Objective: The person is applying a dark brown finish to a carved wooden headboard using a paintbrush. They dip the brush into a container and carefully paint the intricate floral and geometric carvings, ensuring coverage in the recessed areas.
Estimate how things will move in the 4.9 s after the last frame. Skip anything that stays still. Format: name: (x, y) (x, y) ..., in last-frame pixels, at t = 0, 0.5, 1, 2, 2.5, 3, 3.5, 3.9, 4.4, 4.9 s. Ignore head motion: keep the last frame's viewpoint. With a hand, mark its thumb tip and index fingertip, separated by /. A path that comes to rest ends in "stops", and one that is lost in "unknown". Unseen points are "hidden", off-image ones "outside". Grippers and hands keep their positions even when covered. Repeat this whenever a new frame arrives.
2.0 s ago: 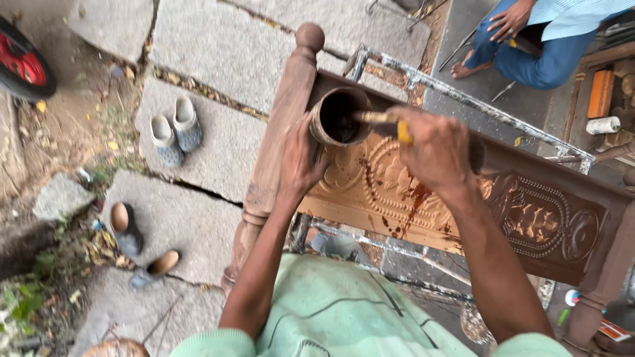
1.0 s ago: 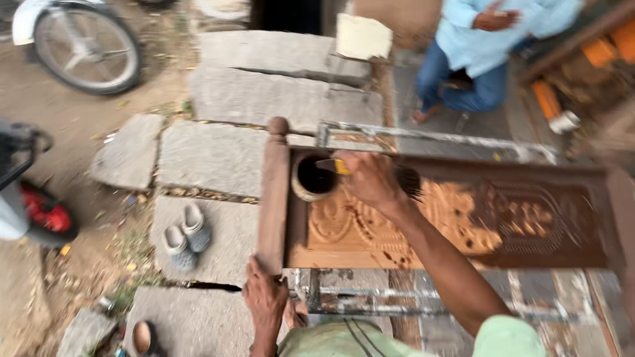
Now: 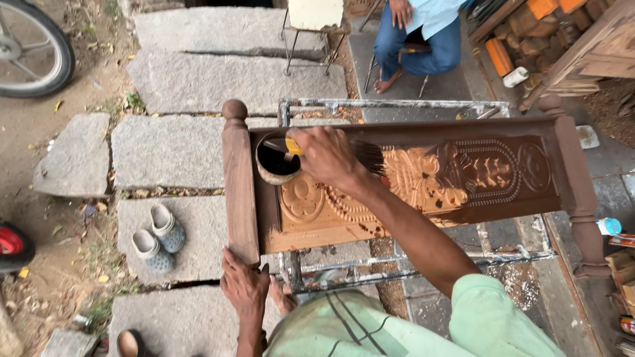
paintbrush with yellow handle: (319, 151) (303, 146) (280, 125) (285, 114) (259, 165) (283, 152) (386, 178) (455, 223) (480, 188) (466, 191)
wooden stirring stick: (290, 154) (268, 152) (248, 142) (218, 147) (220, 152) (222, 155) (311, 160) stops
left hand: (263, 271)/(223, 249) (262, 269)/(214, 252) (240, 273)/(200, 257) (225, 159)/(213, 146) (221, 165)/(211, 147) (239, 159)/(203, 140) (255, 219)/(219, 205) (258, 220)/(221, 214) (241, 230)/(191, 232) (237, 233)/(188, 234)
right hand: (302, 145)/(295, 133) (292, 140)/(278, 125) (261, 126)/(243, 116) (263, 106)/(275, 110) (259, 167)/(255, 164) (285, 154)/(281, 148) (397, 174)/(387, 171) (462, 222)/(460, 220) (469, 186)/(473, 182) (456, 190)/(468, 187)

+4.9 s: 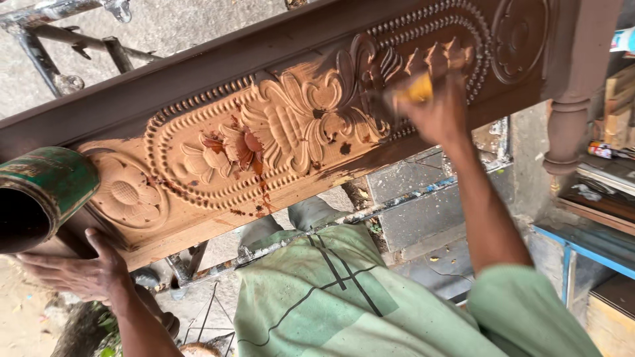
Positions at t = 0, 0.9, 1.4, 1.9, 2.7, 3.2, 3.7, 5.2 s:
paintbrush with yellow handle: (412, 91) (428, 59) (359, 121) (380, 122) (393, 136) (392, 123) (403, 120) (405, 108)
left hand: (91, 231)/(22, 258) (89, 235)/(28, 263) (92, 234)/(29, 263) (82, 231)/(15, 263) (79, 230)/(14, 263) (76, 237)/(9, 274) (74, 238)/(5, 272) (74, 235)/(6, 267)
right hand: (394, 93)/(416, 80) (412, 63)/(410, 54) (369, 100)/(357, 83) (385, 122)/(373, 108) (389, 130)/(386, 117) (392, 133)/(384, 118) (405, 123)/(406, 112) (403, 108)/(404, 102)

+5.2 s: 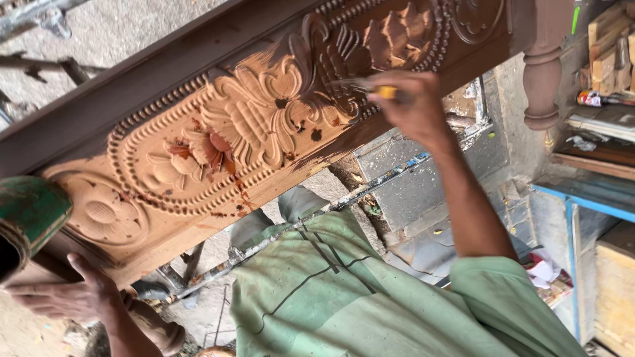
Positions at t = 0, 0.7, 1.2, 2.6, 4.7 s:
paintbrush with yellow handle: (375, 89) (419, 48) (388, 122) (398, 29) (423, 24)
right hand: (374, 90)/(374, 83) (411, 54)/(419, 46) (387, 120)/(386, 116) (393, 32)/(397, 25) (418, 19)/(420, 13)

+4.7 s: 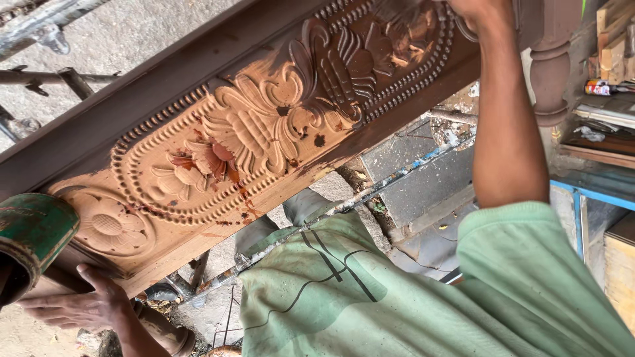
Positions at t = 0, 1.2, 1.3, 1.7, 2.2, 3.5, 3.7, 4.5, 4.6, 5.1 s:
paintbrush with yellow handle: (422, 8) outside outside outside outside outside outside (486, 10) (478, 47) (461, 68)
left hand: (82, 266)/(24, 306) (84, 264)/(29, 304) (83, 265)/(28, 306) (80, 262)/(25, 301) (74, 256)/(16, 298) (83, 261)/(29, 300) (85, 262)/(25, 298) (75, 265)/(20, 293) (76, 264)/(17, 294) (83, 270)/(21, 303)
right hand: (416, 2)/outside (403, 1)/outside outside outside outside outside outside (467, 17)/(480, 11) (470, 41)/(482, 30) (454, 53)/(474, 53)

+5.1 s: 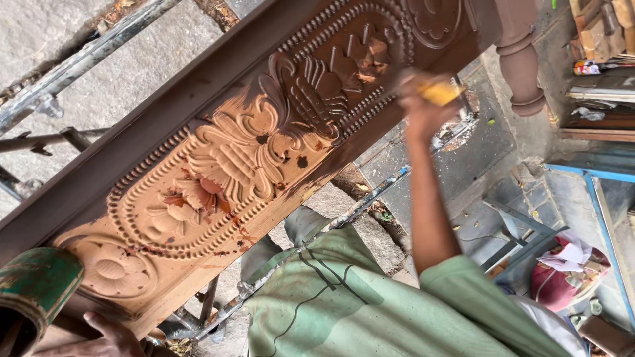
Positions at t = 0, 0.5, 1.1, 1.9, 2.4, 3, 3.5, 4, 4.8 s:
paintbrush with yellow handle: (425, 88) (416, 97) (384, 102) (396, 69) (411, 49) (437, 52) (437, 57) (411, 88) (446, 7)
left hand: (89, 313)/(33, 350) (91, 310)/(37, 350) (86, 299)/(36, 345) (87, 304)/(35, 345) stops
right hand: (416, 75)/(434, 73) (397, 92)/(407, 92) (383, 96)/(386, 94) (392, 64)/(391, 63) (402, 58)/(404, 46) (406, 60)/(421, 52) (420, 57)/(434, 55) (402, 81)/(403, 76) (432, 13)/(443, 3)

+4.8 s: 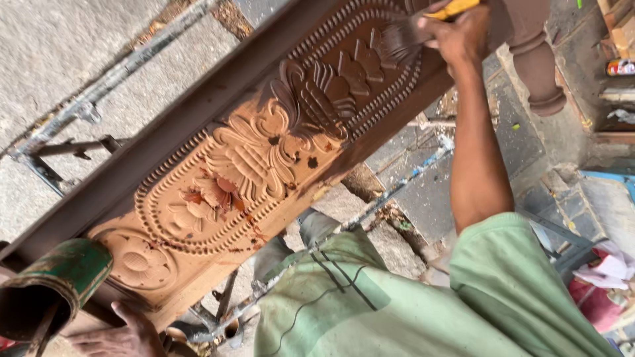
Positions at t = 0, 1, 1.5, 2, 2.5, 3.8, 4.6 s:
paintbrush with yellow handle: (437, 17) (456, 39) (283, 194) (360, 118) (366, 68) (332, 117) (341, 127)
right hand: (424, 24)/(434, 13) (443, 47)/(457, 36) (284, 192)/(288, 190) (350, 123)/(355, 120) (344, 91)/(350, 77) (325, 119)/(328, 117) (339, 128)/(339, 128)

